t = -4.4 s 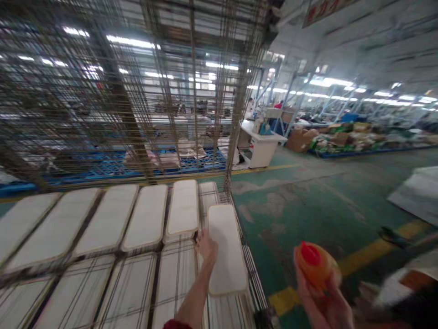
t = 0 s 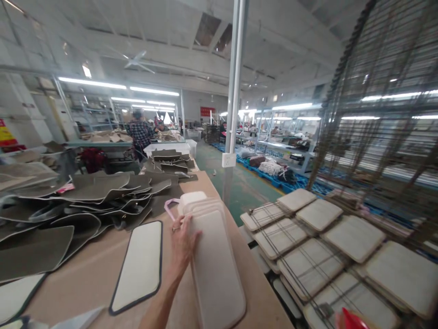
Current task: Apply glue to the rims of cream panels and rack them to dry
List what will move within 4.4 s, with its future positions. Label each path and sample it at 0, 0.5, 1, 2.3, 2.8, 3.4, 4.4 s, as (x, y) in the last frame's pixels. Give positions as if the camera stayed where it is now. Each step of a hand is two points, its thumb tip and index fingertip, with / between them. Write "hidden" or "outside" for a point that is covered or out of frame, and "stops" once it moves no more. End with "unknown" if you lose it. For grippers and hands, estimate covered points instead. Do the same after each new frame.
cream rounded rectangular panel: (216, 265) (231, 278) hidden outside outside outside (251, 318)
left hand: (197, 229)/(192, 217) (218, 245)/(209, 233) unknown

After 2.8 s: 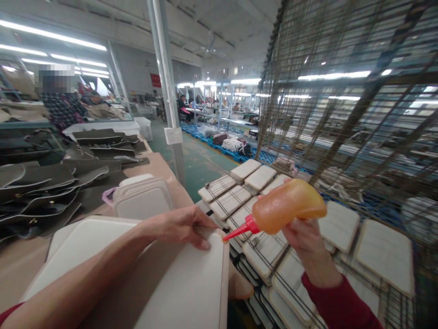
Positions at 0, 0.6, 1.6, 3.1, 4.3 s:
orange glue squeeze bottle with red nozzle: (284, 207) (280, 212) (281, 219) (278, 207) (263, 209)
cream rounded rectangular panel: (147, 279) (150, 282) (156, 269) (175, 259) (174, 259)
left hand: (212, 253)/(225, 246) (209, 238)/(216, 239) (201, 222)/(210, 220) (189, 202)/(188, 200) (190, 194)/(186, 197)
right hand: (291, 217)/(290, 184) (286, 222)/(283, 188) (288, 231)/(281, 191) (274, 212)/(285, 195) (262, 214)/(270, 195)

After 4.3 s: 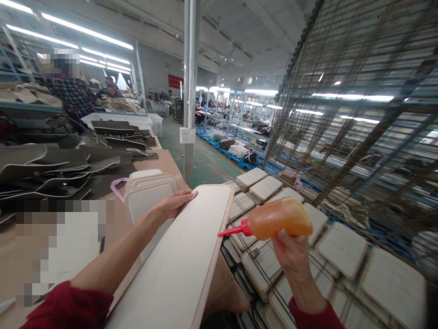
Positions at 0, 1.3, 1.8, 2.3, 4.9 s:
orange glue squeeze bottle with red nozzle: (277, 220) (285, 236) (287, 240) (288, 241) (291, 230)
cream rounded rectangular panel: (179, 259) (188, 244) (190, 236) (192, 229) (210, 182)
left hand: (201, 195)/(196, 197) (202, 180)/(201, 183) unknown
right hand: (276, 226)/(284, 207) (288, 246)/(290, 219) (290, 251)/(289, 230) (292, 251)/(287, 218) (302, 235)/(294, 225)

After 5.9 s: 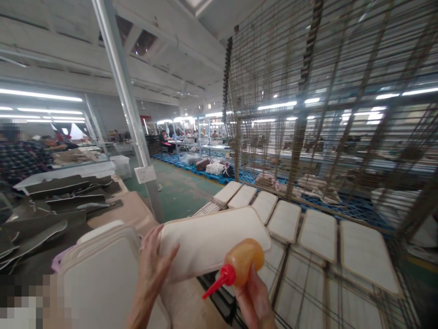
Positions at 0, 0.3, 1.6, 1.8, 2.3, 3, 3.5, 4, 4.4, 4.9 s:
orange glue squeeze bottle with red nozzle: (242, 262) (235, 269) (287, 222) (287, 225) (288, 234) (288, 242) (292, 246) (294, 249) (284, 247) (276, 246)
cream rounded rectangular panel: (211, 243) (213, 242) (173, 277) (171, 280) (167, 282) (162, 282) (159, 281) (168, 275) (169, 278) (173, 285)
left hand: (176, 246)/(166, 233) (213, 229)/(215, 207) (184, 245)/(202, 233) (184, 242)/(200, 231) (177, 242)/(194, 229) (175, 246)/(195, 235) (172, 244)/(191, 231) (172, 244)/(189, 227) (173, 246)/(186, 226) (175, 246)/(185, 227)
right hand: (254, 264)/(245, 257) (247, 267)/(238, 260) (290, 229)/(292, 213) (290, 233)/(290, 207) (291, 245)/(288, 210) (292, 255)/(286, 218) (292, 258)/(293, 232) (291, 254)/(304, 235) (282, 251)/(295, 238) (273, 251)/(285, 236)

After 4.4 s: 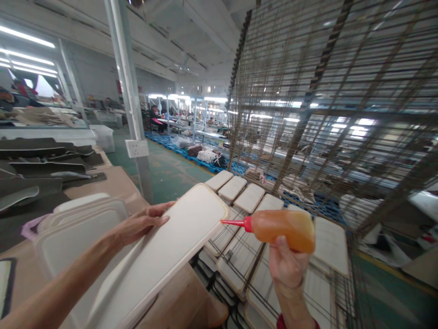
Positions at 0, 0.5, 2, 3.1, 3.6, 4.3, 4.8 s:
orange glue squeeze bottle with red nozzle: (281, 228) (273, 227) (258, 233) hidden (250, 242) (246, 231) (239, 230)
cream rounded rectangular panel: (164, 249) (168, 255) (177, 251) (181, 231) (179, 221) (175, 235) (174, 239)
left hand: (171, 220)/(183, 204) (173, 220)/(182, 204) (181, 207)/(183, 197) (182, 199)/(182, 191) (176, 194)/(169, 186) (178, 198)/(171, 190) (179, 200)/(172, 191)
right hand: (279, 232)/(291, 222) (270, 232)/(282, 220) (254, 238)/(260, 233) unknown

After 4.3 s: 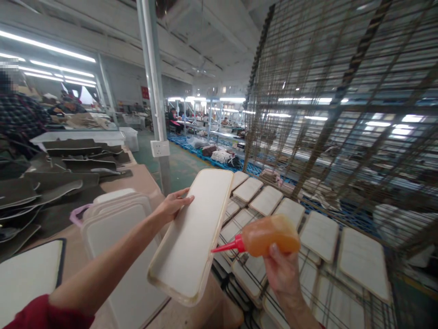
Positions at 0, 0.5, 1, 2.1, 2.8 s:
orange glue squeeze bottle with red nozzle: (268, 237) (260, 234) (259, 204) (250, 213) (246, 230)
cream rounded rectangular panel: (194, 233) (193, 237) (199, 245) (192, 246) (192, 242)
left hand: (198, 197)/(190, 189) (198, 199)/(192, 190) (204, 210)/(199, 197) (195, 217)/(193, 198) (193, 217)/(193, 200)
right hand: (270, 239)/(273, 230) (265, 236)/(271, 219) (258, 205)/(271, 195) (246, 220)/(262, 207) (246, 234)/(261, 219)

